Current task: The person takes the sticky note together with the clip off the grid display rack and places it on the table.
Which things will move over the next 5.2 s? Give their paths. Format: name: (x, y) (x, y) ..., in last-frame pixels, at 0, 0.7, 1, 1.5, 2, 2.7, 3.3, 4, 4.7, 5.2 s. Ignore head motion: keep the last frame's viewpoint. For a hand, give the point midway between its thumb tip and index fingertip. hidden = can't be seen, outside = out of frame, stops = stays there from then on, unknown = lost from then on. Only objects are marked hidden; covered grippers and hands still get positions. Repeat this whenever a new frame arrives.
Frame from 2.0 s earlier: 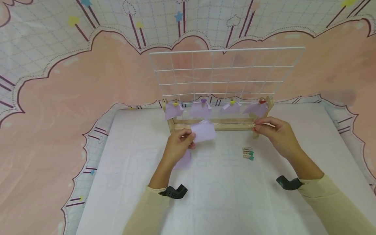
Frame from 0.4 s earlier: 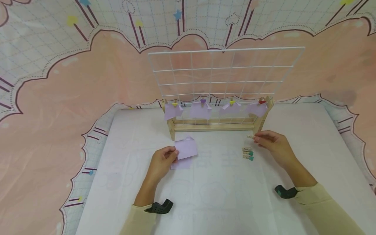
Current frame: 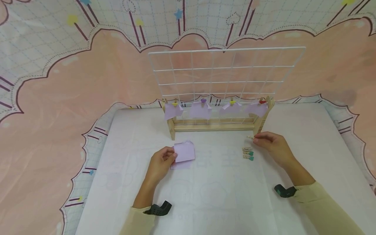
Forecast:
purple sticky note: (184, 152) (181, 158) (181, 160) (182, 163) (182, 163) (181, 160) stops
wooden clip with orange decoration: (251, 138) (247, 141) stops
left hand: (173, 154) (169, 160) (169, 162) (170, 165) (170, 165) (168, 163) (168, 162) (168, 163) (168, 162) (165, 155)

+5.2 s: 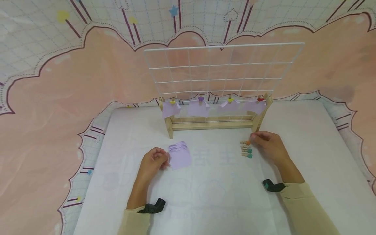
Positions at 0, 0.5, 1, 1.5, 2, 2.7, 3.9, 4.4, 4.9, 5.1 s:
left hand: (164, 154) (160, 138) (159, 125) (161, 119) (161, 116) (162, 114) (161, 115) (161, 116) (162, 117) (162, 119)
right hand: (247, 135) (234, 128) (221, 121) (206, 115) (190, 114) (172, 107) (166, 103) (168, 103) (169, 102) (171, 100)

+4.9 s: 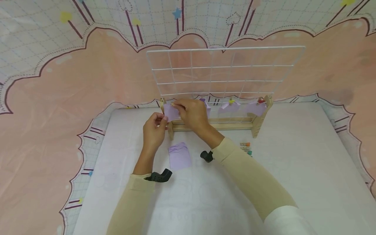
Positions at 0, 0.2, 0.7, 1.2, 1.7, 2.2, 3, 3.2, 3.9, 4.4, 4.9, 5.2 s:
purple sticky note: (172, 112) (173, 114) (174, 119) (173, 123) (174, 128) (175, 134) (177, 140) (179, 142) (183, 149) (182, 155) (182, 159) (181, 163)
wooden clip with yellow decoration: (173, 104) (176, 103) (184, 107) (189, 110) (198, 116) (211, 122) (226, 128) (228, 129) (236, 131) (241, 133) (244, 135) (244, 136)
left hand: (163, 118) (162, 120) (162, 123) (162, 128) (163, 133) (164, 137) (165, 140) (166, 141) (169, 147) (168, 150) (168, 155) (168, 156)
right hand: (170, 104) (172, 102) (182, 107) (187, 110) (198, 117) (211, 121) (225, 128) (228, 129) (235, 132) (240, 134) (243, 136) (244, 137)

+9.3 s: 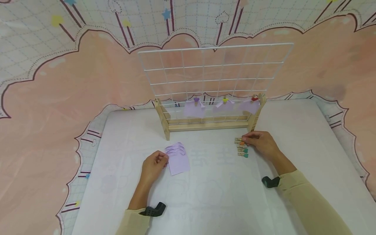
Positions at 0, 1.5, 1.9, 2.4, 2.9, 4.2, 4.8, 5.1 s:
left hand: (163, 158) (167, 145) (171, 136) (174, 128) (176, 120) (180, 108) (181, 110) (183, 109)
right hand: (238, 138) (236, 130) (226, 126) (218, 120) (209, 114) (188, 100) stops

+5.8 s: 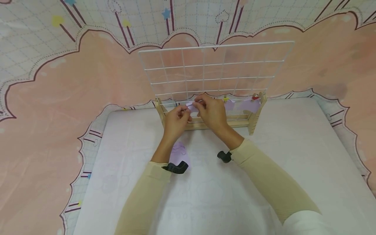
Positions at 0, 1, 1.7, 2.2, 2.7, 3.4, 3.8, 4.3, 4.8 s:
purple sticky note: (193, 108) (194, 113) (194, 120) (191, 124) (188, 127) (187, 132) (186, 135) (185, 139) (184, 149)
wooden clip with purple decoration: (196, 101) (198, 99) (205, 104) (217, 111) (226, 117) (231, 122) (234, 124) (238, 127) (239, 129)
left hand: (186, 111) (183, 114) (180, 122) (178, 125) (175, 127) (174, 132) (172, 133) (172, 135) (172, 140)
right hand: (190, 102) (193, 98) (201, 104) (214, 111) (222, 116) (229, 122) (232, 123) (234, 125) (238, 128)

